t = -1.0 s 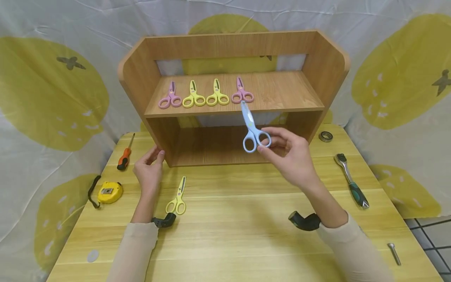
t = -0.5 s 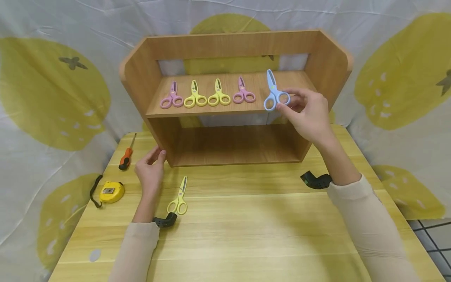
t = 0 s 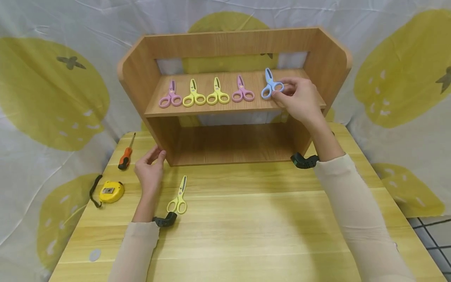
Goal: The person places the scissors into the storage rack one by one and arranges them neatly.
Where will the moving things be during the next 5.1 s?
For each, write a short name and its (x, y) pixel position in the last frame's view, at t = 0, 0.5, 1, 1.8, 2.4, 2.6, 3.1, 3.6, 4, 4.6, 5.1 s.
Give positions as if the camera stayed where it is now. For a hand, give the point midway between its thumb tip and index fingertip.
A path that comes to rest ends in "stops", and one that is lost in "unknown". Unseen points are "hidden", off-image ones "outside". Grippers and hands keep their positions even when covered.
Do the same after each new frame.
yellow scissors: (180, 197) (180, 197) (180, 197) (180, 197) (180, 197) (180, 197) (180, 197) (179, 197) (180, 195) (188, 191) (206, 178)
right hand: (270, 87) (271, 94) (273, 90) (236, 153) (195, 188) (187, 194) (178, 203) (174, 209) (176, 206) (186, 197) (208, 183)

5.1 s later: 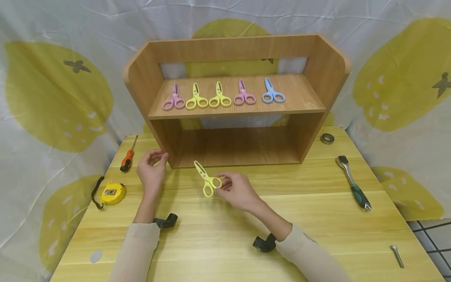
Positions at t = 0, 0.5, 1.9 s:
yellow scissors: (208, 179) (244, 139) (295, 91)
right hand: (210, 185) (250, 148) (297, 92)

